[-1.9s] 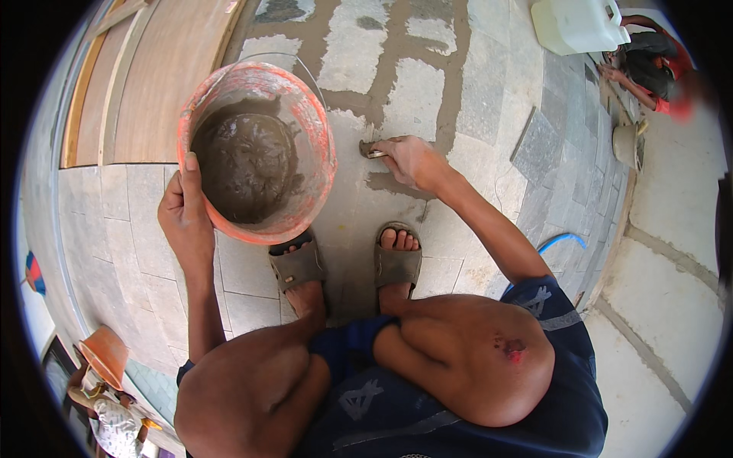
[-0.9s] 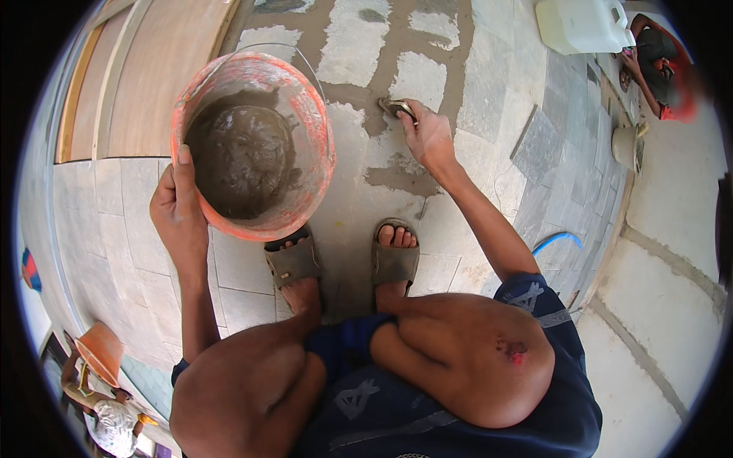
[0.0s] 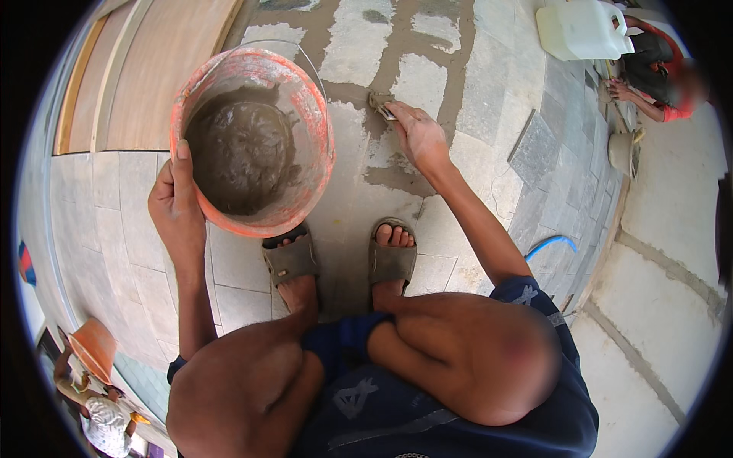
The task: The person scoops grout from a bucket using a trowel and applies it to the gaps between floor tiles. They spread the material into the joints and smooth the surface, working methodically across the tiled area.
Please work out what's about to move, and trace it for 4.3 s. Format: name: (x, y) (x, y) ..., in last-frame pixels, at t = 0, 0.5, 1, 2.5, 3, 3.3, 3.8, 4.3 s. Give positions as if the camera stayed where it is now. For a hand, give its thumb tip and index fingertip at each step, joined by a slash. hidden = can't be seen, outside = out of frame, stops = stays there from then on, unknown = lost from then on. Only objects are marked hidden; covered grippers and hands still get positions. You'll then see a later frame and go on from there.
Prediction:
small grout-covered trowel: (380, 106) (376, 159) (378, 145) (375, 123) (366, 152) (381, 169) (364, 146) (365, 177)
left hand: (181, 145)/(191, 188) (180, 145)/(192, 189) (179, 145)/(189, 189) (177, 148)/(191, 186) (176, 146)/(189, 184) (172, 153)/(192, 175) (175, 146)/(189, 186) (172, 153)/(193, 173)
right hand: (399, 121)/(392, 107) (394, 162)/(385, 151) (402, 173)/(386, 157) (384, 132)/(384, 123) (393, 176)/(374, 163) (403, 178)/(390, 166) (377, 157)/(372, 145) (383, 187)/(369, 173)

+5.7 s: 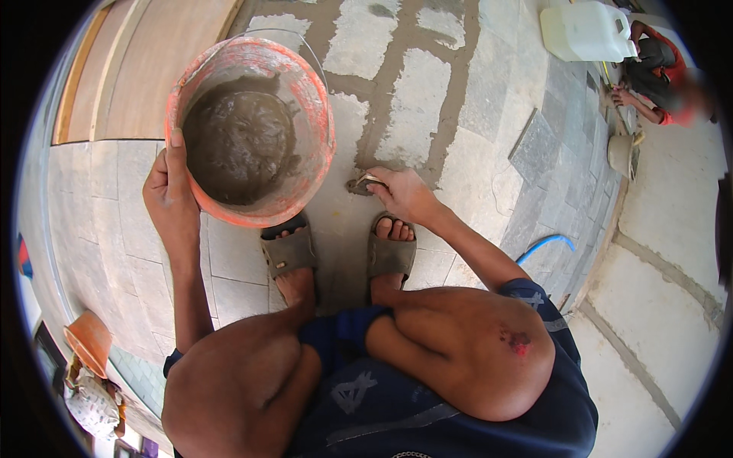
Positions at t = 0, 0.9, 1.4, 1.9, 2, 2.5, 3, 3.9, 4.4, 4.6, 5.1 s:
small grout-covered trowel: (362, 185) (389, 103) (362, 159) (369, 168) (382, 155) (374, 159) (368, 178) (382, 139) (363, 203) (378, 198) (454, 177)
left hand: (175, 135)/(189, 175) (177, 133)/(188, 174) (175, 138)/(195, 159) (174, 137)/(188, 177) (173, 137)/(188, 176) (172, 138)/(191, 168) (175, 137)/(189, 176) (169, 140)/(188, 174) (170, 138)/(189, 173) (169, 138)/(189, 168) (161, 142)/(184, 165)
right hand: (378, 183)/(371, 172) (399, 112)/(399, 102) (371, 165)/(369, 155) (380, 172)/(380, 163) (389, 158)/(390, 152) (385, 182)/(377, 162) (380, 197)/(373, 180) (386, 145)/(386, 132) (377, 203)/(372, 196) (392, 200)/(385, 198) (467, 182)/(461, 177)

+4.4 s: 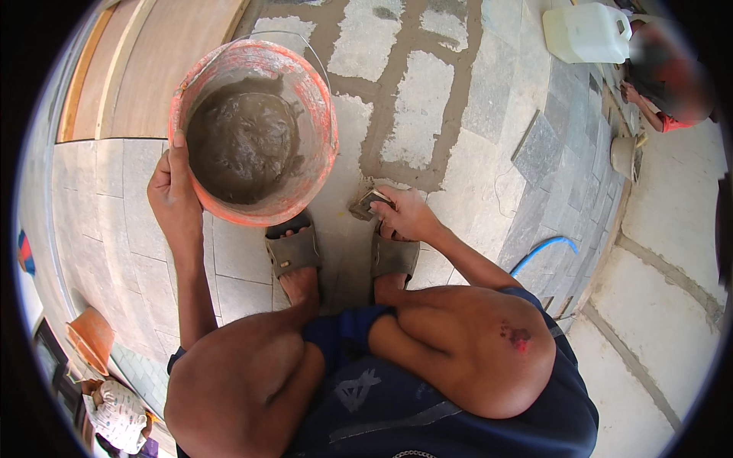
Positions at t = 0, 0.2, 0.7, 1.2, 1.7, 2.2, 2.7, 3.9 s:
orange grout bucket with wire handle: (253, 133) (253, 132) (254, 132) (266, 130) (265, 134) (219, 169) (152, 243) (152, 249)
small grout-covered trowel: (368, 204) (382, 199) (458, 177) (345, 136) (267, 148) (259, 122) (334, 41) (316, 91)
left hand: (177, 137)/(195, 171) (176, 136)/(196, 166) (168, 140)/(190, 163) (198, 144)/(209, 179) (214, 154)/(220, 189) (159, 195)/(172, 223) (108, 282)/(118, 266) (100, 281)/(105, 267)
right hand: (381, 204)/(377, 196) (396, 200)/(389, 199) (470, 182)/(464, 178) (365, 145)/(355, 124) (282, 166)/(271, 153) (266, 121)/(264, 125) (358, 44)/(349, 43) (327, 99)/(327, 87)

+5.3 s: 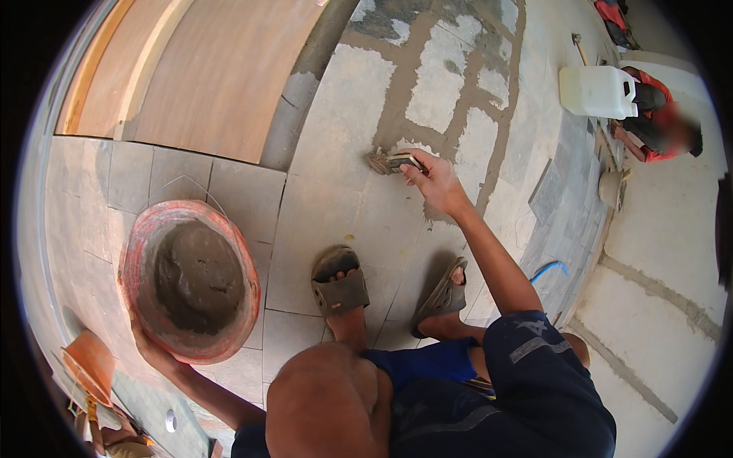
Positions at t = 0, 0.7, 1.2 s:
small grout-covered trowel: (389, 163) (406, 152) (384, 168)
right hand: (405, 173)/(398, 159) (415, 163)/(414, 149) (401, 180)/(391, 170)

